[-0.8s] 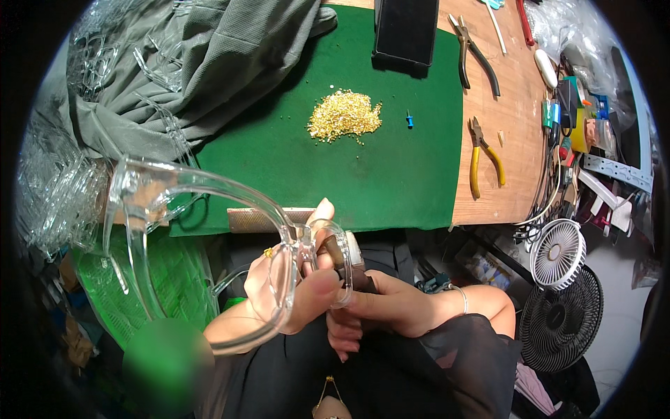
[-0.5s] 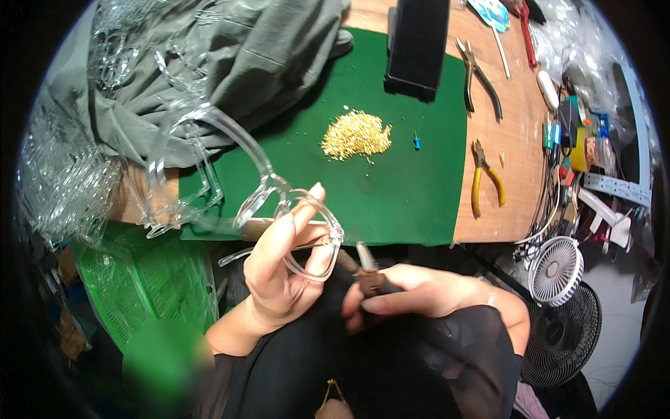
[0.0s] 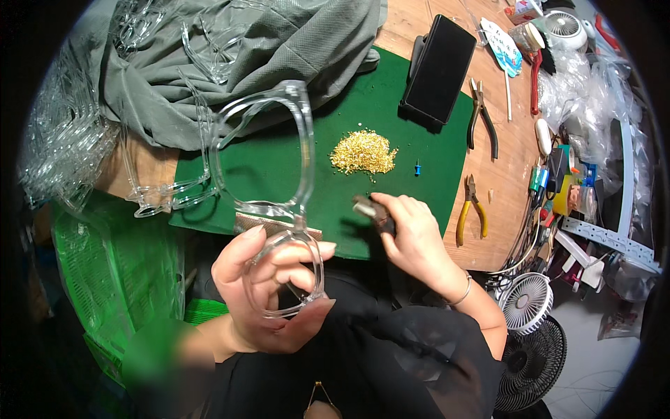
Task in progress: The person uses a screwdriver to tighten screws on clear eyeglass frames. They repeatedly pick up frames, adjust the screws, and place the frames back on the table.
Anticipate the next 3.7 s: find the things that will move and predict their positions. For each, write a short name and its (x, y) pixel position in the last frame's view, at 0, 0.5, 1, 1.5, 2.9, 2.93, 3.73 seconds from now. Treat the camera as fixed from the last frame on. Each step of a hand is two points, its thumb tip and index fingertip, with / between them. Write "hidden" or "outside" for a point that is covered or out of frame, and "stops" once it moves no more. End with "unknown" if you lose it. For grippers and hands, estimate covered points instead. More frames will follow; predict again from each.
clear eyeglass frame: (297, 222) (329, 264) (350, 291) (354, 306) (362, 304) stops
brown pliers with white-padded jaw: (378, 215) (378, 190) (427, 284) (439, 295) (443, 294) (442, 294) (439, 305)
left hand: (333, 298)/(262, 217) (323, 304)/(296, 242) (359, 305)/(367, 252) (361, 322)/(373, 266) (359, 327)/(373, 270) stops
right hand: (385, 224)/(381, 196) (380, 200)/(380, 185) (378, 256)/(385, 246) (371, 274)/(380, 261) (372, 279)/(382, 267) (372, 280)/(381, 267) (373, 290)/(381, 272)

